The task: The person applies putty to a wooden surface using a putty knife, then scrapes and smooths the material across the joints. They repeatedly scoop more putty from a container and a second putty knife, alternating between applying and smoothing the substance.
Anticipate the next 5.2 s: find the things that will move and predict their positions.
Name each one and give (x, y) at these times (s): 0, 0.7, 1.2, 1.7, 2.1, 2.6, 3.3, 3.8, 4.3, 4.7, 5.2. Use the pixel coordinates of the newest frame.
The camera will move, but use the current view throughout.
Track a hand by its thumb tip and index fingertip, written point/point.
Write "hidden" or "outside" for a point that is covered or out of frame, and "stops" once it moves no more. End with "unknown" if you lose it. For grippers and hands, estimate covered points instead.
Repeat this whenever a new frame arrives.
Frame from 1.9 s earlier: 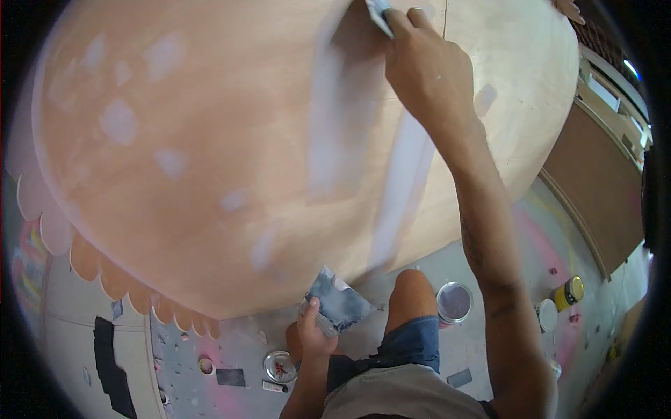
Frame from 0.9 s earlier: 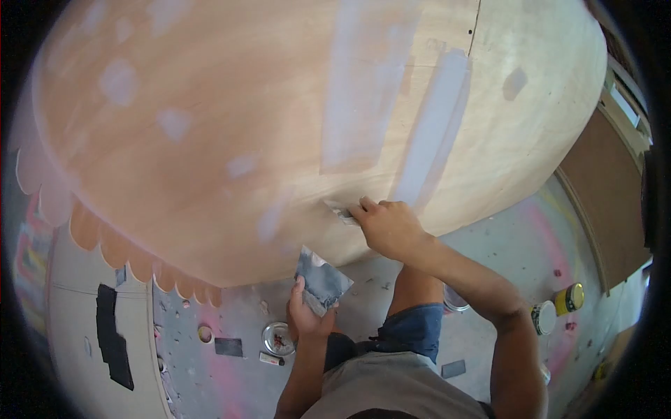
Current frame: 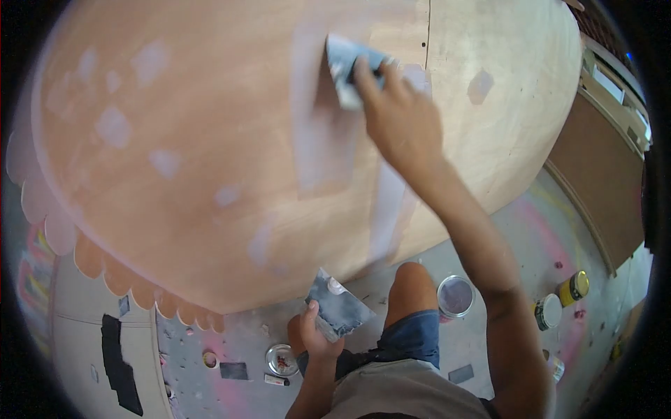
metal putty scraper blade: (354, 69) (393, 290) (387, 278) (404, 192) (371, 175) (377, 253) (377, 161) (381, 242) (400, 258) (348, 289) (354, 320)
metal putty scraper blade: (338, 306) (333, 304) (323, 292) (346, 308) (345, 313) (346, 309) (360, 307) (359, 307) (336, 306) (320, 329) (332, 324)
left hand: (308, 303)/(323, 290) (305, 306)/(317, 295) (304, 301)/(309, 289) (342, 316)/(342, 303) (338, 320)/(339, 311) (323, 307)/(336, 299) (333, 304)/(347, 291) (329, 302)/(348, 292) (314, 312)/(326, 300) (323, 333)/(320, 315) (301, 322)/(311, 309)
right hand: (377, 98)/(368, 70) (367, 294)/(351, 274) (400, 278)/(392, 270) (404, 204)/(394, 182) (396, 186)/(369, 169) (395, 263)/(372, 236) (405, 170)/(372, 160) (408, 249)/(381, 236) (397, 280)/(394, 269) (359, 291)/(358, 281) (343, 334)/(335, 316)

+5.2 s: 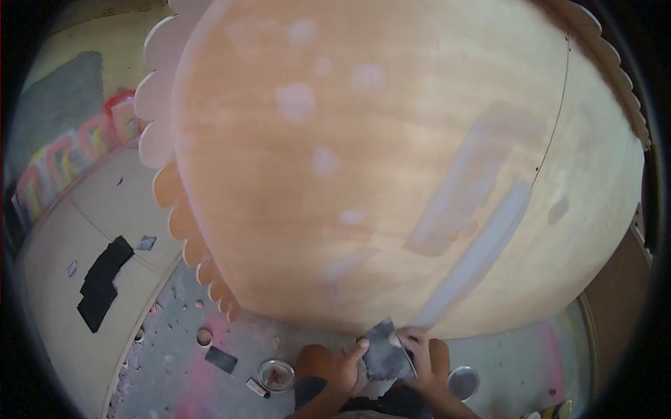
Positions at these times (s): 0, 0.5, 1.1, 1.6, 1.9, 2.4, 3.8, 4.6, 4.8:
metal putty scraper blade: (407, 354) (437, 316) (457, 233) hidden hidden hidden outside outside outside
metal putty scraper blade: (384, 353) (380, 329) (372, 342) (386, 353) (370, 349) (362, 344) (346, 347) (337, 350) (336, 350)
left hand: (360, 342)/(371, 335) (354, 331)/(359, 324) (360, 346)/(360, 340) (376, 350)/(383, 347) (360, 345)/(365, 342) (350, 338)/(356, 336) (331, 343)/(334, 352) (326, 342)/(327, 352) (320, 341)/(319, 355)
right hand: (390, 364)/(394, 346) (445, 322)/(440, 312) (456, 249)/(450, 237) outside outside outside outside outside outside

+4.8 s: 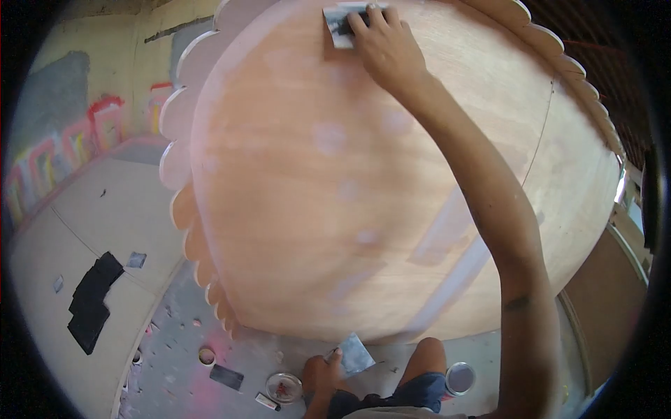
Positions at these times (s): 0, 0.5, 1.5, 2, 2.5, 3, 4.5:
metal putty scraper blade: (348, 24) (352, 14) (419, 349) (462, 353) (461, 332) (494, 300) (472, 7)
metal putty scraper blade: (352, 356) (343, 357) (374, 355) (419, 342) (442, 332) (446, 297) (338, 361)
left hand: (338, 350)/(336, 362) (328, 351)/(336, 358) (352, 354)/(363, 345) (407, 344)/(407, 340) (429, 327)/(427, 325) (435, 308)/(426, 297) (329, 367)/(327, 359)
right hand: (369, 35)/(365, 20) (376, 22)/(378, 20) (398, 360)/(404, 341) (466, 329)/(454, 325) (455, 343)/(452, 339) (503, 304)/(491, 300) (475, 2)/outside

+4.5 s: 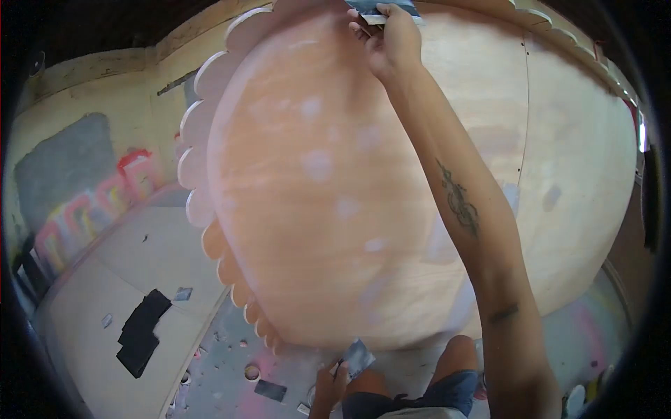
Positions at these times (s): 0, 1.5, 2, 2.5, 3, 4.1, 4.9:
metal putty scraper blade: (382, 10) (382, 13) (422, 148) (428, 350) (462, 328) (506, 303) (501, 330)
metal putty scraper blade: (355, 359) (364, 367) (370, 366) (374, 334) (430, 329) (460, 298) (466, 313)
left hand: (346, 365)/(346, 358) (355, 369)/(358, 375) (358, 368)/(361, 371) (383, 347)/(365, 329) (403, 323)/(417, 316) (443, 301)/(445, 297) (444, 305)/(451, 297)
right hand: (381, 5)/outside outside outside (417, 353)/(408, 329) (443, 343)/(450, 315) (511, 305)/(500, 309) (493, 326)/(496, 307)

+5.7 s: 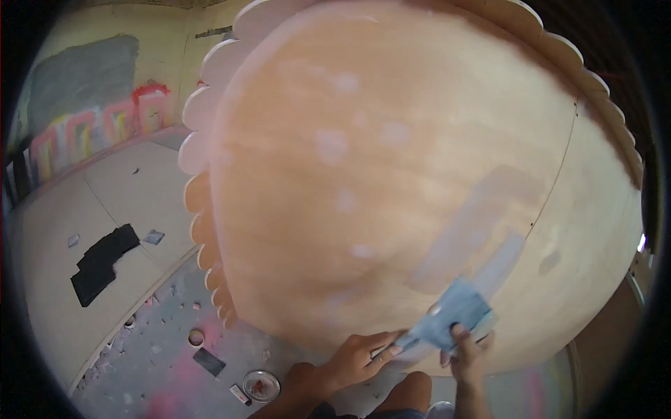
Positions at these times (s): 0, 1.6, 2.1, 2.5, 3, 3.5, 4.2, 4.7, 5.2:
metal putty scraper blade: (453, 316) hidden hidden hidden (516, 26) (475, 315) (518, 33) (430, 364) (458, 298)
metal putty scraper blade: (393, 346) hidden hidden hidden hidden (382, 352) (416, 359) (381, 326) (430, 338)

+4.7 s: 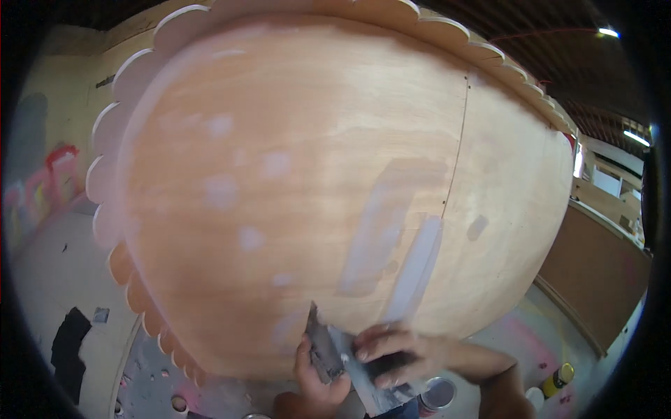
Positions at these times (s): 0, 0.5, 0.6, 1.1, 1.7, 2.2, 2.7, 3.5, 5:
metal putty scraper blade: (372, 372) (384, 299) (386, 289) (410, 315) (346, 93) (251, 1) (254, 0) hidden (219, 12)
metal putty scraper blade: (322, 345) (372, 342) (385, 353) (361, 333) (345, 353) (337, 358) (336, 363) (333, 366) (247, 375)
left hand: (300, 345)/(321, 332) (331, 341)/(342, 327) (348, 348)/(355, 337) (343, 346)/(338, 322) (334, 360)/(340, 349) (323, 362)/(330, 353) (322, 365)/(328, 356) (315, 367)/(322, 360) (210, 375)/(226, 360)
right hand: (379, 380)/(357, 362) (398, 314)/(386, 306) (409, 279)/(395, 287) (433, 306)/(416, 305) (378, 118)/(321, 72) outside outside outside outside

